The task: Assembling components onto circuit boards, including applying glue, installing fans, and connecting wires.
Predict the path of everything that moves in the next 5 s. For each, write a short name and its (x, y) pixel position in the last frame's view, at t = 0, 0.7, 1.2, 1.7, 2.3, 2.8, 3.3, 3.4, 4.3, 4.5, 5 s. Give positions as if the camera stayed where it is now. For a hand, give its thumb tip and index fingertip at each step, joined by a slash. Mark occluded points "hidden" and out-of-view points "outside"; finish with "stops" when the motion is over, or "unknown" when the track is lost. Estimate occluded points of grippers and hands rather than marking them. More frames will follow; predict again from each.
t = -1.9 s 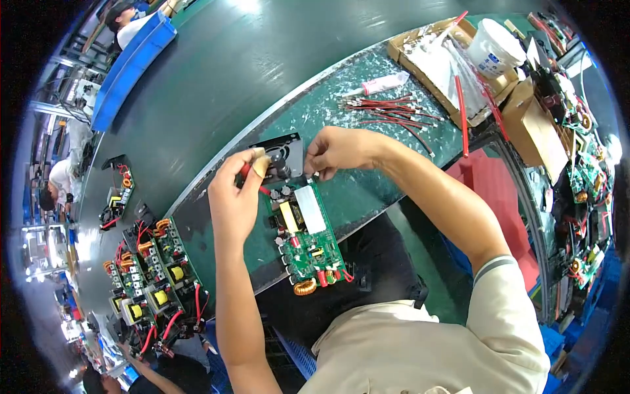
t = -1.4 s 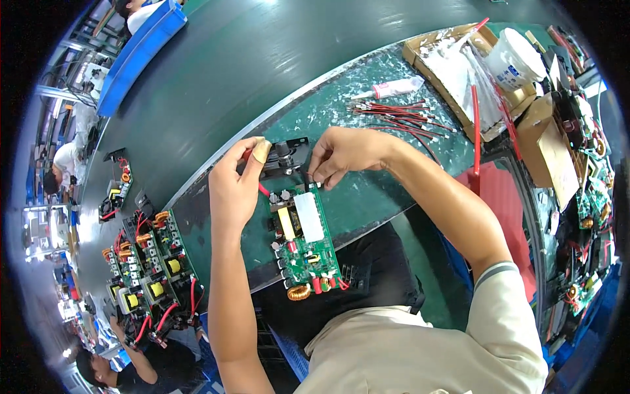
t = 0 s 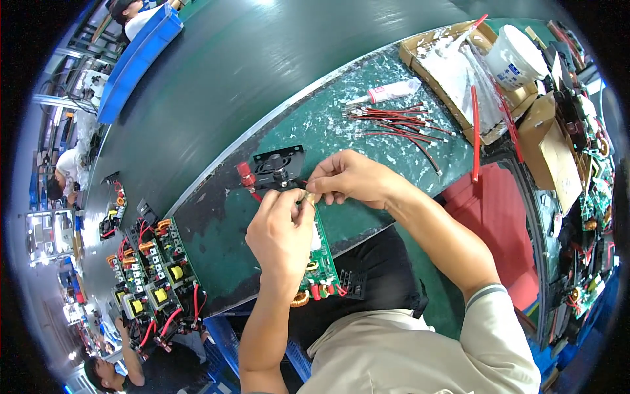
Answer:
green circuit board with heatsink and yellow transformer: (319, 256) (314, 256) (313, 260) (316, 259) (315, 259) (315, 259) (305, 247) (305, 246) (303, 249) (295, 240) (273, 249)
black fan panel with red terminal: (278, 168) (271, 175) (265, 178) (278, 171) (277, 168) (277, 168) (277, 168) (277, 168) (277, 168) (207, 200) (196, 254)
black socket panel with red switch: (351, 285) (351, 285) (351, 285) (351, 285) (351, 285) (351, 285) (351, 285) (351, 285) (351, 285) (367, 273) (360, 252)
white and pink glue tube: (391, 92) (391, 92) (391, 92) (380, 94) (328, 168) (365, 184) (347, 197) (346, 198) (381, 132) (394, 82) (385, 85)
left hand: (305, 201)/(299, 194) (321, 228)/(295, 182) (311, 222)/(290, 182) (308, 218)/(297, 185) (310, 171)/(275, 137) (291, 235)/(267, 194) (314, 257)/(285, 205) (315, 256)/(284, 204) (309, 254)/(298, 198) (295, 235)/(241, 185) (263, 227)/(206, 220)
right hand: (308, 187)/(310, 194) (309, 189)/(312, 187) (306, 192)/(307, 185) (401, 83)/(392, 71) (361, 180)/(362, 145) (379, 174)/(361, 169) (361, 192)/(350, 187) (360, 193)/(350, 187) (408, 118)/(393, 121) (410, 74)/(406, 76) (368, 256)/(376, 251)

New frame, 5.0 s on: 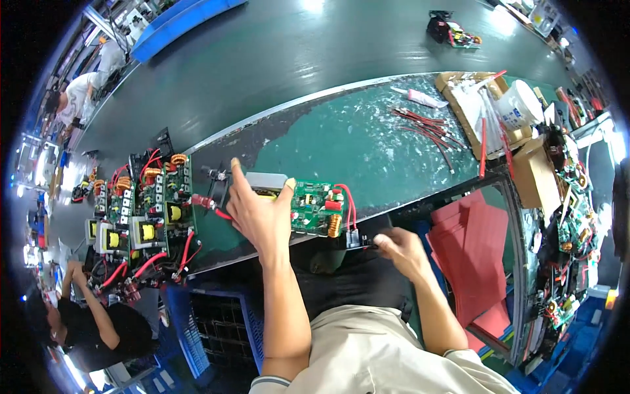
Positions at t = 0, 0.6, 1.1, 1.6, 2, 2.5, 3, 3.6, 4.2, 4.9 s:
green circuit board with heatsink and yellow transformer: (293, 208) (279, 180) (275, 180) (275, 180) (275, 180) (271, 179) (277, 191) (277, 189) (284, 192) (284, 192)
black fan panel with red terminal: (217, 187) (202, 184) (205, 190) stops
black socket panel with red switch: (362, 239) (372, 116) stops
thin red and black connector wire: hidden hidden hidden (417, 124) (328, 161) (329, 166) (290, 159) (285, 161) (279, 155) (272, 165)
left hand: (288, 185)/(234, 161) (269, 171)/(209, 153) (298, 224)/(286, 209) (348, 190)/(345, 170) (302, 203)/(292, 183) (278, 212)/(266, 187) (286, 220)/(276, 191) (283, 217)/(273, 190) (268, 168)/(265, 148) (263, 169)/(263, 161)
right hand: (375, 238)/(379, 238) (419, 119)/(422, 110) (429, 107)/(430, 103) (425, 121)/(423, 123) (339, 174)/(335, 169) (317, 177)/(313, 175) (282, 174)/(277, 168) (281, 175)/(278, 170) (284, 180)/(278, 170) (292, 185)/(285, 180)

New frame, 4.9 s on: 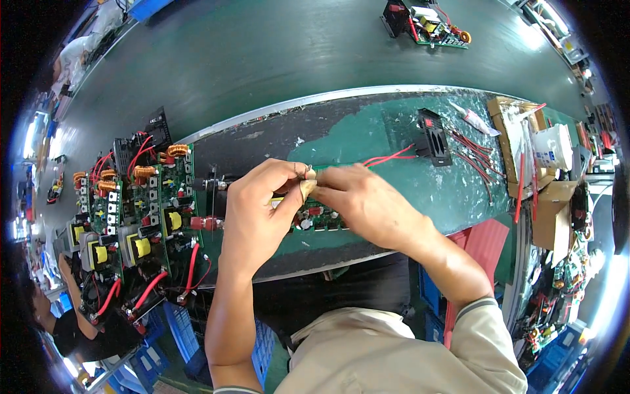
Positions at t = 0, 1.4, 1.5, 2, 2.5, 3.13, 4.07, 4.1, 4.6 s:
black socket panel with red switch: (433, 137) (433, 137) (433, 137) (426, 134) (427, 157) (411, 145) (374, 92) (399, 100) (430, 157)
thin red and black connector wire: (313, 177) (340, 176) (352, 177) (353, 188) (348, 181) (346, 183) (346, 213) (348, 212) (365, 193)
left hand: (304, 185)/(305, 175) (323, 179)/(322, 166) (336, 191)/(338, 167) (351, 193)/(358, 180) (347, 190)/(355, 171) (348, 194)/(355, 177) (348, 217)/(359, 204) (347, 215)/(358, 201) (371, 193)/(378, 178)
right hand: (333, 203)/(325, 196) (355, 167)/(349, 176) (369, 173)/(364, 186) (433, 163)/(437, 125) (437, 157)/(440, 162) (397, 126)/(408, 119) (384, 116)/(391, 117) (407, 109)/(414, 113) (429, 171)/(432, 160)

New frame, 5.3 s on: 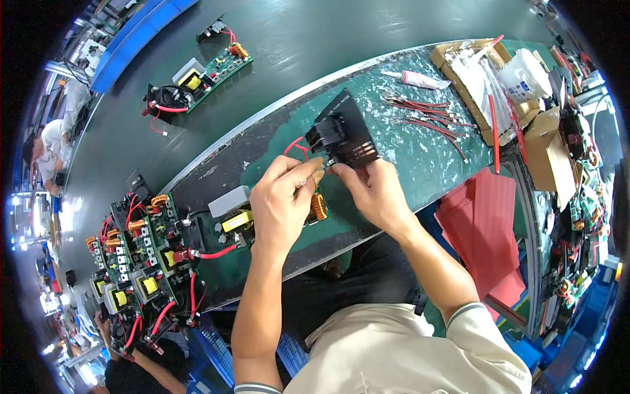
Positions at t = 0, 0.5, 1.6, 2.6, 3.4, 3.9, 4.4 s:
black socket panel with red switch: (342, 132) (333, 136) (328, 140) (338, 143) (320, 137) (316, 133) (314, 139)
thin red and black connector wire: (311, 177) (311, 179) (311, 178) (315, 175) (301, 169) (300, 163) (303, 169)
left hand: (309, 176)/(316, 162) (307, 180)/(315, 165) (306, 179)/(312, 166) (314, 192)/(319, 177) (297, 173)/(300, 159) (289, 172)/(297, 157) (297, 172)/(299, 160)
right hand: (336, 169)/(339, 161) (333, 171)/(332, 170) (333, 172)/(333, 153) (338, 204)/(342, 204) (316, 170)/(323, 157) (321, 168)/(321, 137) (317, 169)/(320, 158)

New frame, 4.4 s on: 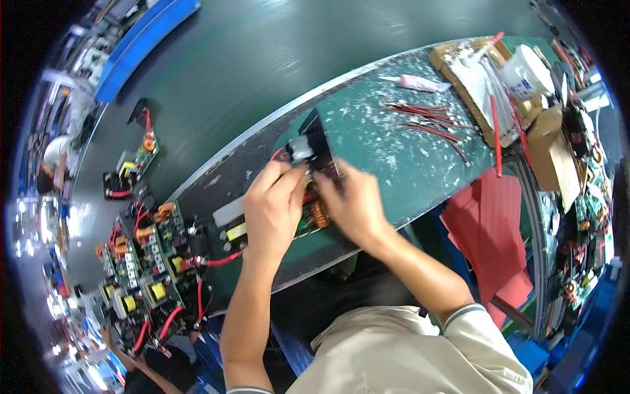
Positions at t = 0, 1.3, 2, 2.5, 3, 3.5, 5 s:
green circuit board with heatsink and yellow transformer: (246, 223) (275, 218) (268, 208) (267, 209) (267, 209) (268, 210) (267, 228)
thin red and black connector wire: (304, 177) (275, 186) stops
long red applicator stick: (496, 134) (496, 134) (530, 117) (531, 123) (525, 135) (533, 126) (343, 341)
left hand: (299, 179)/(301, 168) (286, 228)/(243, 188) (258, 242)/(217, 235) (259, 241)/(224, 231) (260, 240)/(226, 230) (261, 241)/(229, 232) (309, 236)/(247, 205)
right hand: (319, 176)/(322, 165) (300, 229)/(295, 193) (500, 93)/(503, 89) (503, 101)/(503, 98) (499, 115)/(496, 103) (503, 110)/(501, 101) (347, 255)/(336, 255)

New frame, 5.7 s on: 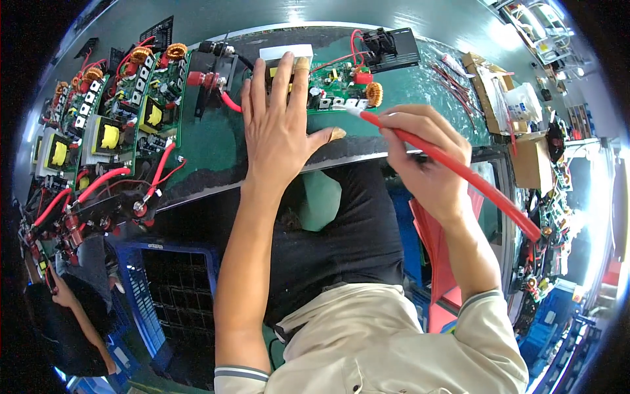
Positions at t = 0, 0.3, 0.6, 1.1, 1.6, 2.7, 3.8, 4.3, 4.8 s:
green circuit board with heatsink and yellow transformer: (315, 87) (314, 86) (314, 86) (313, 86) (313, 89) (296, 94) outside stops
black fan panel with red terminal: (217, 71) (217, 71) (217, 71) (217, 71) (217, 71) (211, 64) (183, 2) stops
long red applicator stick: (453, 164) (438, 158) (418, 166) (473, 121) (440, 116) (499, 125) (528, 119) stops
left hand: (335, 131)/(303, 61) (333, 132)/(304, 62) (334, 132)/(303, 62) (335, 132)/(302, 61) (336, 134)/(302, 63) (210, 55)/(202, 40) unknown
right hand: (387, 127)/(383, 115) (385, 120)/(379, 108) (384, 105)/(380, 90) (406, 116)/(401, 100) (377, 117)/(366, 102) (501, 127)/(501, 114) unknown

